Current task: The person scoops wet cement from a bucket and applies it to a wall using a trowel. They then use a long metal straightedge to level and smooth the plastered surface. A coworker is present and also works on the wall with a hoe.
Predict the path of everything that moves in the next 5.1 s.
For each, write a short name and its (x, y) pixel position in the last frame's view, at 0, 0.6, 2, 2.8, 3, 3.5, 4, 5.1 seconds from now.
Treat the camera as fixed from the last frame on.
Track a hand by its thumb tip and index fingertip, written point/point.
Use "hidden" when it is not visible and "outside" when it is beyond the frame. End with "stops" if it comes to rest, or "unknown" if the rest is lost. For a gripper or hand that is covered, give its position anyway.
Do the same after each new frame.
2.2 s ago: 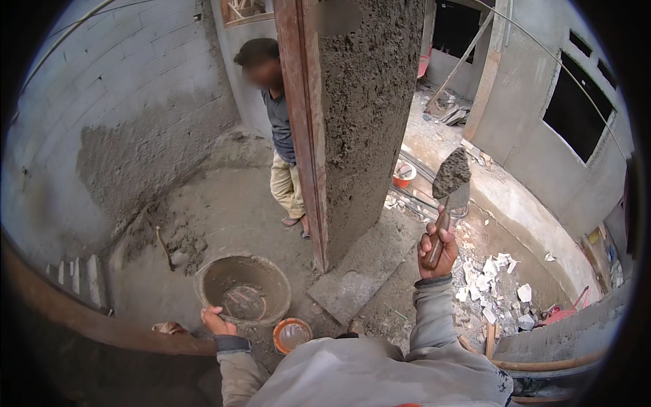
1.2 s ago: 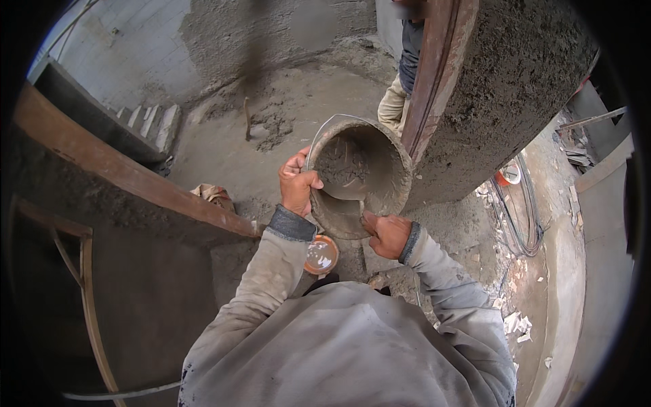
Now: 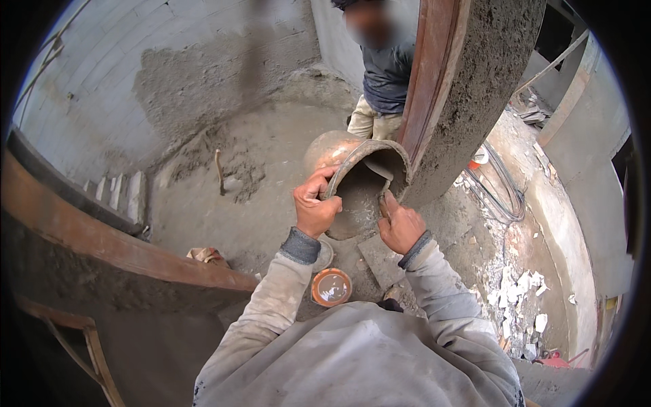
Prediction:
cement-coated bucket with wire handle: (356, 181) (343, 172) (270, 275) (265, 280) (269, 281) (274, 295) (279, 285) (292, 252)
wooden-handled trowel: (384, 183) (363, 204) (579, 165) (488, 56) (499, 17) (580, 95) (466, 206) hidden
left hand: (336, 201)/(320, 198) (298, 195)/(288, 191) (247, 271)/(243, 268) (242, 292)/(234, 292) (247, 302)/(242, 302) (246, 296)/(243, 293) (252, 280)/(249, 272) (268, 260)/(268, 259)
right hand: (384, 225)/(389, 206) (378, 245)/(364, 220) (572, 156)/(581, 156) (501, 46)/(497, 45) (503, 9)/(500, 9) (587, 101)/(583, 91) (456, 240)/(464, 220) (419, 328)/(429, 331)

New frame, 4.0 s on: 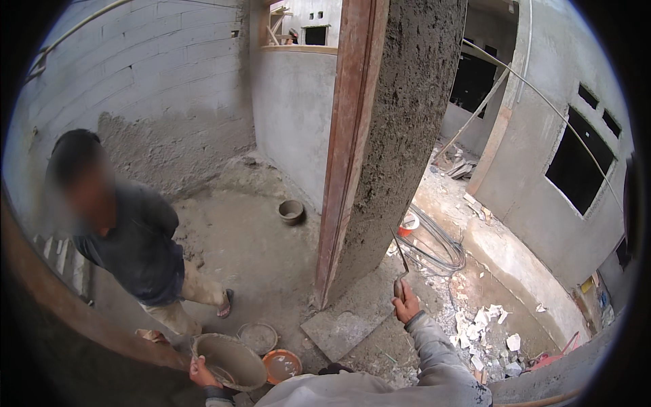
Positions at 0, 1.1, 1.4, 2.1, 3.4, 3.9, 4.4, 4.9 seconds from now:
cement-coated bucket with wire handle: (230, 364) (241, 334) (247, 331) (248, 313) (240, 246) stops
wooden-handled trowel: (402, 270) hidden hidden hidden (269, 343) stops
left hand: (202, 356)/(198, 349) (216, 339)/(215, 338) (218, 336)/(218, 336) (219, 325)/(218, 322) outside outside outside outside
right hand: (394, 301)/(399, 282) (380, 387)/(391, 388) (387, 383)/(396, 382) (384, 379)/(394, 379) (313, 349)/(312, 336) (374, 341)/(373, 334) (396, 349)/(394, 343) (404, 331)/(401, 325)

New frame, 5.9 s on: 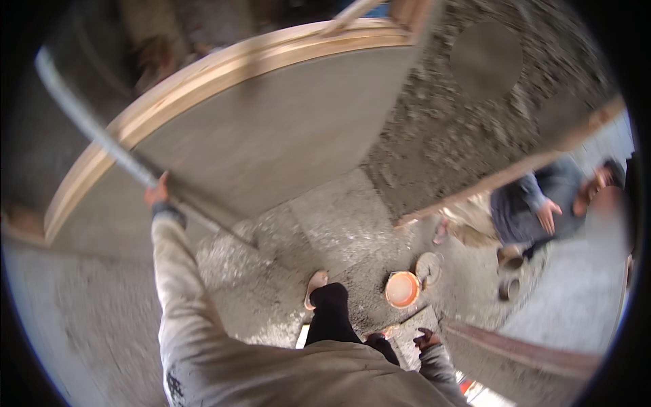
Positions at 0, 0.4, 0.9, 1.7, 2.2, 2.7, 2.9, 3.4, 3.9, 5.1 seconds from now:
long metal straightedge: (137, 171) (205, 121) (522, 363) (483, 352) (430, 299) (419, 277) (421, 282) (426, 288) (424, 282) (429, 250)
left hand: (168, 172)/(160, 180) (268, 228)/(259, 221) (417, 322)/(426, 314) (423, 255)/(426, 265) (405, 250)/(403, 257) (406, 247)/(405, 250) (409, 256)/(409, 261) (419, 267)/(417, 272) (414, 257)/(412, 262) (415, 225)/(416, 229)
right hand: (414, 341)/(417, 330) (366, 304)/(376, 278) (531, 363)/(528, 353) outside (446, 348)/(442, 349) (447, 329)/(445, 327) (452, 334)/(450, 334) (456, 337)/(453, 336) (454, 332)/(451, 331) (456, 319)/(454, 316)

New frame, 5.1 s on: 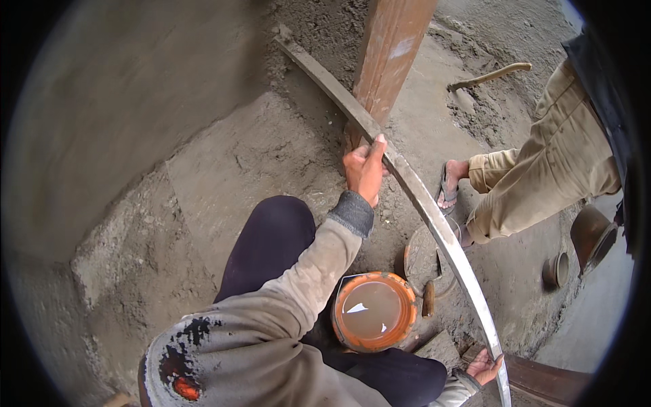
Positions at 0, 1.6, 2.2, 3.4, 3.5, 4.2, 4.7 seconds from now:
long metal straightedge: (431, 214) (445, 34) outside outside (422, 24) (386, 124) (382, 145)
left hand: (379, 148)/(384, 160) outside unknown
right hand: (500, 354)/(495, 347) (545, 327)/(538, 318) (558, 308)/(551, 296) (553, 316)/(543, 307) (545, 317)/(536, 309) (509, 320)/(502, 317) (496, 316)/(489, 315)

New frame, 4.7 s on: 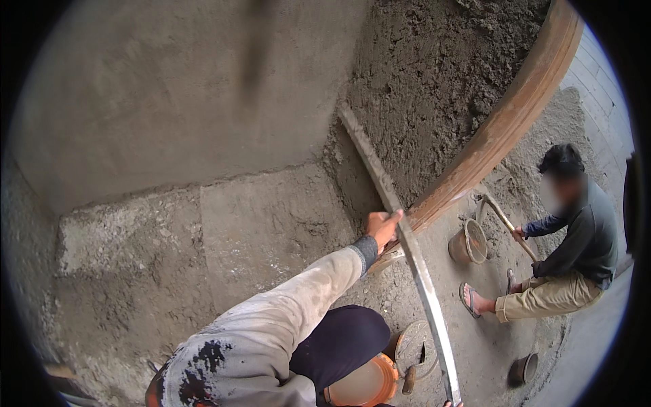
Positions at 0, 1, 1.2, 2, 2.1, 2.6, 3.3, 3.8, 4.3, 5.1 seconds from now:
long metal straightedge: (413, 254) (411, 259) (398, 275) (387, 292) (391, 288) (394, 284) (436, 260) (420, 281) (547, 155) hidden
left hand: (404, 209)/(402, 222) (394, 206)/(393, 215) (383, 223)/(380, 231) (367, 236)/(363, 244) (367, 231)/(364, 239) (370, 225)/(367, 234) (403, 193)/(398, 203) (381, 203)/(378, 214) (495, 43)/(496, 60) unknown
right hand: (465, 402)/(458, 401) (461, 404)/(449, 406) (451, 403)/(441, 406) (442, 398)/(434, 399) (446, 398)/(439, 397) (449, 399)/(443, 397) outside/(488, 405) outside/(468, 406) unknown

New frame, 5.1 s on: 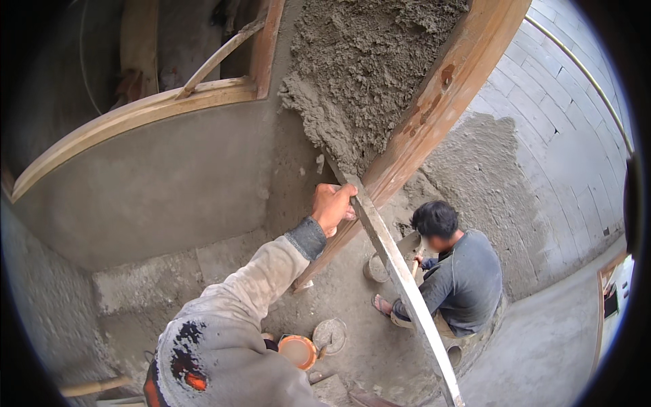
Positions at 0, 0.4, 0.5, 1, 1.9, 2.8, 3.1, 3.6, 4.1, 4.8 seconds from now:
long metal straightedge: (387, 249) (415, 256) (392, 279) (460, 229) (514, 213) (431, 263) (401, 291) (409, 268) (407, 272) (405, 274)
left hand: (357, 183)/(356, 198) (384, 206)/(383, 216) (362, 230)/(362, 239) (417, 148)/(413, 161) (463, 110)/(458, 130) (391, 200)/(388, 211) (359, 225)/(359, 235) (361, 191)/(350, 199) (363, 161)/(357, 155) (365, 158)/(362, 148)

